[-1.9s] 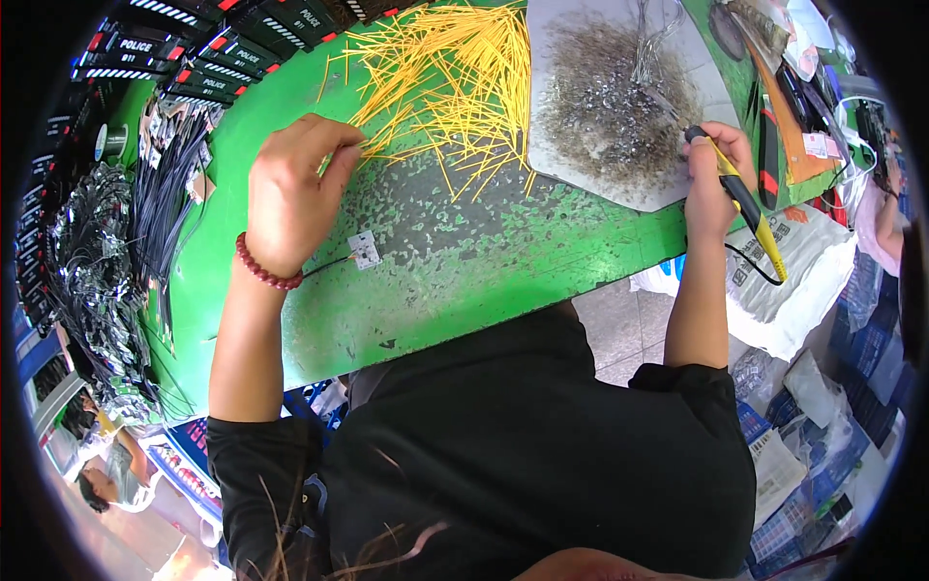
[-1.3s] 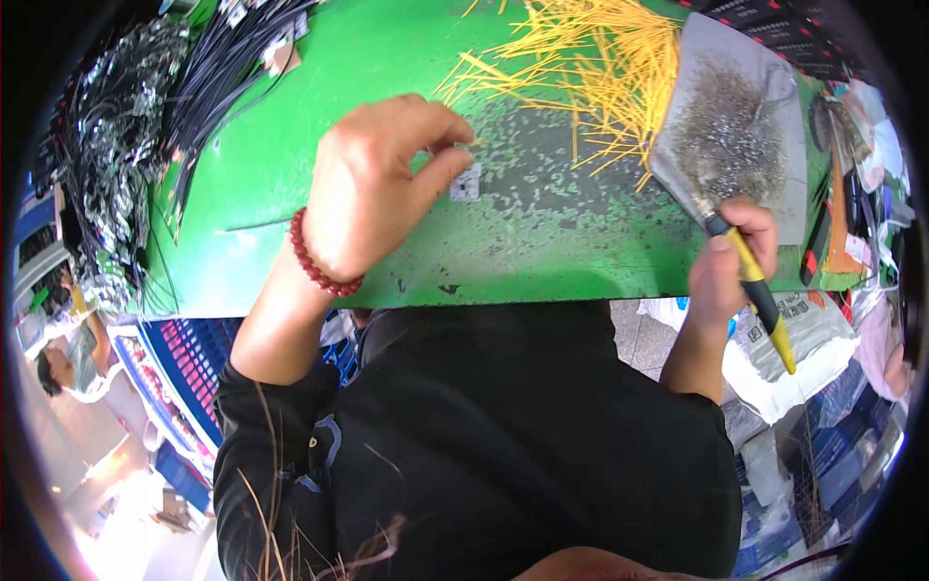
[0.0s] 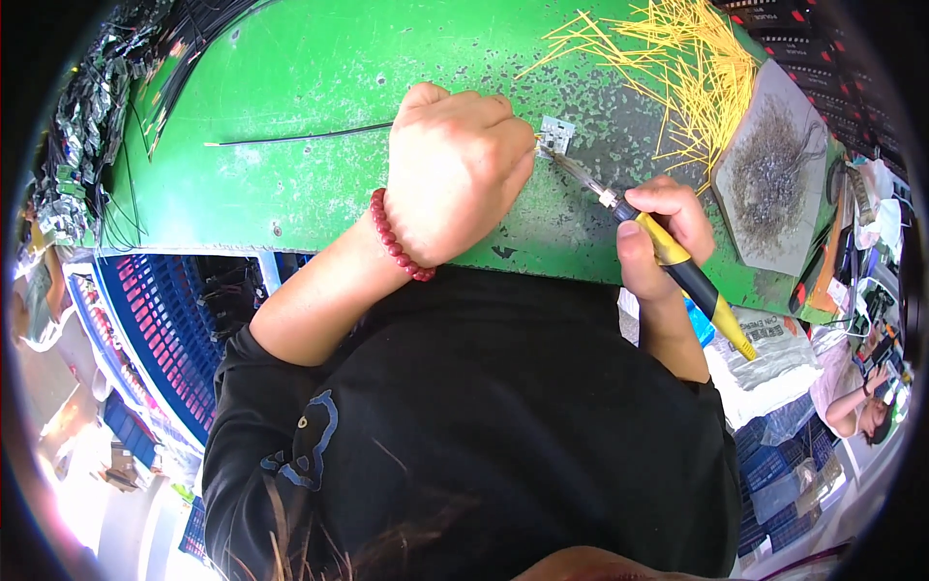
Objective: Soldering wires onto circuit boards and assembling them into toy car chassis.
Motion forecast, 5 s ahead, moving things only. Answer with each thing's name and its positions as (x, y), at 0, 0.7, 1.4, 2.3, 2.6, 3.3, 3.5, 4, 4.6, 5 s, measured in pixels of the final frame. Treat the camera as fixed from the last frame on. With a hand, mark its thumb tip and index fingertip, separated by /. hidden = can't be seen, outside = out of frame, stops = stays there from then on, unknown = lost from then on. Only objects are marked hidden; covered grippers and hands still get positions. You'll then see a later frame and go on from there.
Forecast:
yellow and black soldering iron: (663, 244) (732, 260) (725, 255) (672, 250) (667, 247) (632, 214) (655, 198) (648, 188) (648, 189) (641, 186)
short yellow wire: hidden hidden (579, 107) (532, 155) (532, 155) (514, 162) stops
right hand: (616, 223)/(634, 197) (709, 235)/(722, 216) (705, 237)/(716, 215) (631, 226)/(643, 203) (624, 224)/(639, 201) (586, 163)/(586, 136) (622, 159)/(625, 126) (610, 153)/(610, 122) (610, 148)/(612, 119) (606, 149)/(605, 123)

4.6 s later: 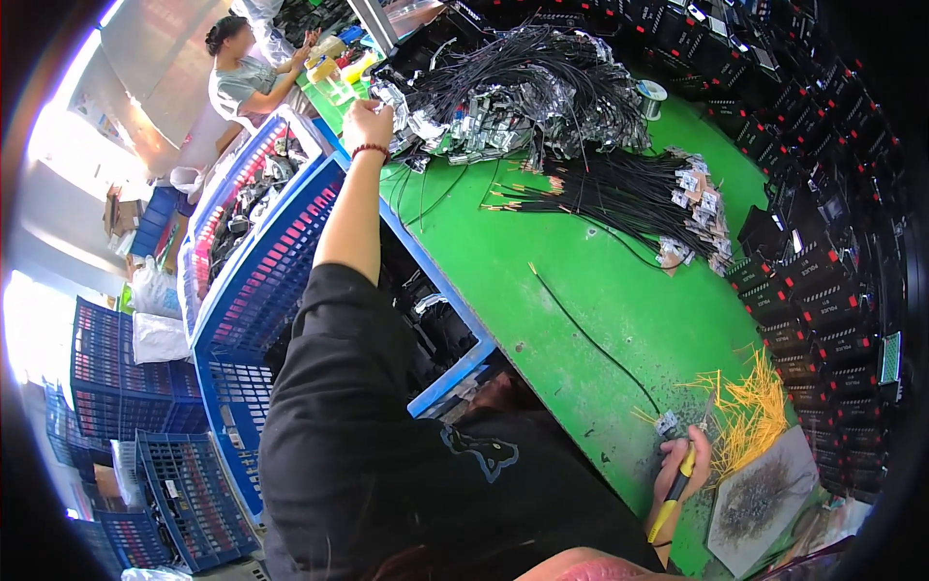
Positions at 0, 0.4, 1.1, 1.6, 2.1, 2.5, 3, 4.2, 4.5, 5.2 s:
yellow and black soldering iron: (684, 471) (681, 468) (781, 482) (746, 478) (711, 444) (688, 450) (693, 455) (696, 476) (695, 473) (713, 504)
chrome toy car part with black wires: (380, 102) (393, 109) (764, 417) (780, 377) (614, 240) (557, 280) stops
left hand: (386, 107)/(374, 106) (404, 116)/(401, 127) (749, 399)/(770, 406) (787, 376)/(790, 365) (614, 225)/(605, 222) (631, 324)/(652, 305) (667, 422)/(670, 419) (668, 426)/(671, 423) (665, 430)/(667, 427) (662, 422)/(665, 418)
right hand: (681, 441)/(691, 427) (678, 440)/(686, 427) (740, 436)/(798, 431) (725, 431)/(758, 443) (707, 425)/(717, 409) (680, 421)/(690, 412) (682, 428)/(701, 417) (678, 445)/(711, 440) (678, 439)/(708, 434) (716, 477)/(732, 460)

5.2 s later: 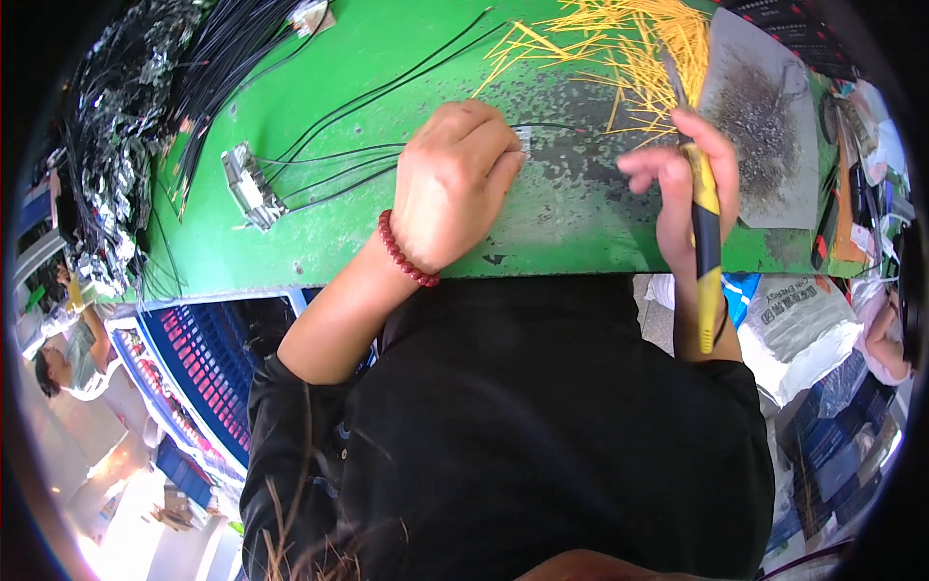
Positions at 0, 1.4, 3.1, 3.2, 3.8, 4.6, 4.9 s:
yellow and black soldering iron: (701, 196) (789, 232) (661, 205) (661, 205) (677, 204) (617, 150) (634, 161)
left hand: (511, 154)/(506, 149) (513, 144)/(508, 142) (511, 138)/(503, 139) (511, 138)/(503, 138) (511, 137)/(501, 138) (525, 128)/(519, 103) (532, 143)/(529, 130)
right hand: (666, 156)/(668, 112) (783, 205)/(782, 195) (615, 186)/(629, 166) (614, 186)/(628, 166) (655, 193)/(674, 158) (564, 122)/(555, 93) (562, 138)/(584, 107)

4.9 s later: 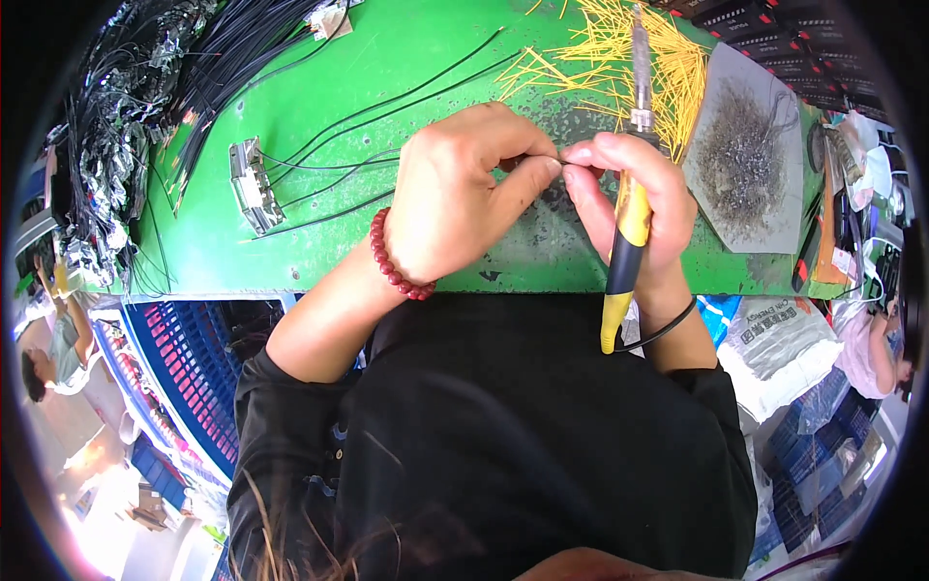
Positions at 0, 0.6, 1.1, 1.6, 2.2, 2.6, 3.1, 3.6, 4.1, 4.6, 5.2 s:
yellow and black soldering iron: (636, 189) (651, 193) (668, 187) (675, 220) (657, 218) (659, 217) (661, 216) (662, 206) (664, 220) (654, 172) (603, 138)
left hand: (539, 165)/(538, 152) (536, 184)/(541, 182) (523, 169)/(518, 164) (517, 160)/(510, 164) (511, 159)/(510, 159) (513, 155)/(508, 158) (516, 154)/(507, 156) (515, 153)/(506, 149) (471, 66)/(457, 64) (479, 78)/(467, 59) (492, 135)/(482, 131)
right hand: (568, 162)/(595, 136) (583, 176)/(621, 124) (608, 157)/(629, 113) (643, 201)/(646, 181) (619, 206)/(633, 189) (626, 206)/(637, 188) (622, 204)/(633, 187) (633, 193)/(657, 163) (630, 211)/(653, 179) (597, 142)/(597, 111) (544, 112)/(548, 70)

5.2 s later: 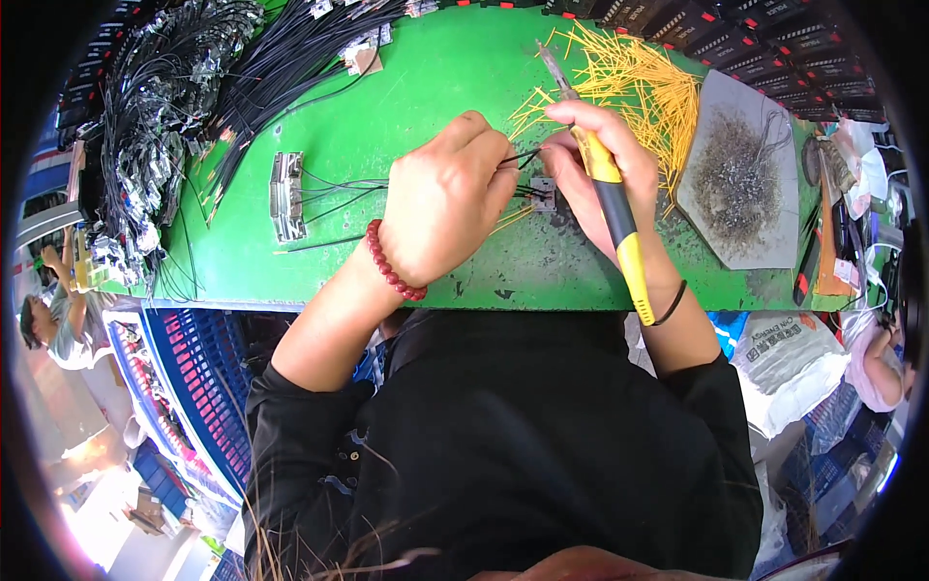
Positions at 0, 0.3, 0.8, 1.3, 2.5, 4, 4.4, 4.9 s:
yellow and black soldering iron: (601, 171) (604, 156) (617, 198) (622, 207) (711, 251) (659, 270) (652, 269) (650, 267)
left hand: (505, 170)/(497, 167) (522, 181)/(519, 172) (532, 190)/(526, 179) (526, 197)/(527, 195) (523, 210)/(527, 206) (529, 208)/(527, 206) (532, 206)/(529, 206) (532, 205)/(533, 201)
right hand: (550, 149)/(552, 113) (552, 133)/(549, 96) (555, 177)/(572, 135) (565, 185)/(575, 152) (694, 238)/(693, 191) (627, 255)/(636, 240) (620, 253)/(630, 238) (618, 253)/(628, 240)

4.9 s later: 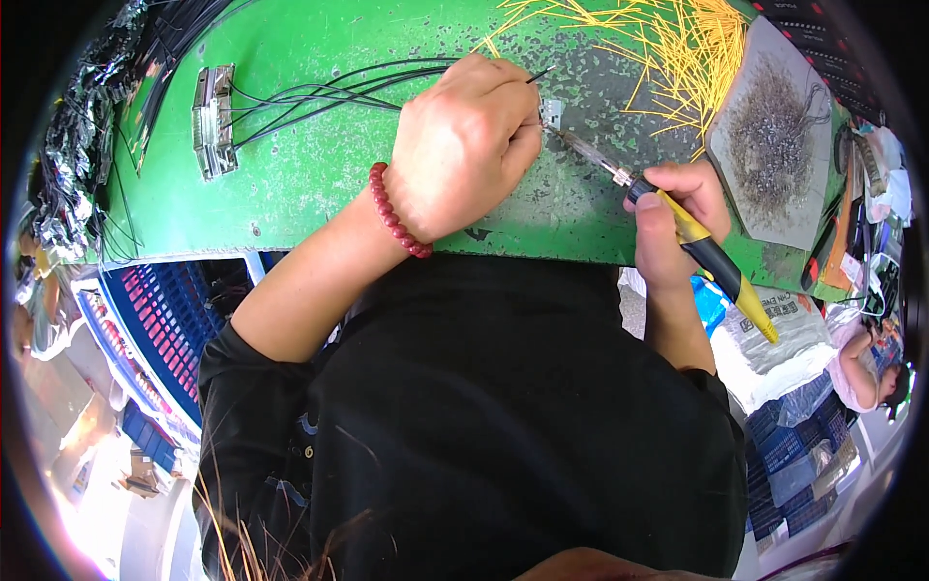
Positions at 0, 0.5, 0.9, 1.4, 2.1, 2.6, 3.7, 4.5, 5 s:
yellow and black soldering iron: (675, 221) (686, 219) (689, 222) (688, 216) (689, 215) (715, 192) (646, 153) (660, 161) (703, 223)
right hand: (638, 196)/(649, 181) (655, 196)/(665, 180) (654, 190)/(664, 176) (653, 189)/(663, 173) (650, 185)/(658, 168) (683, 167)/(700, 128) (587, 111)/(610, 70) (608, 111)/(622, 76) (667, 188)/(674, 163)

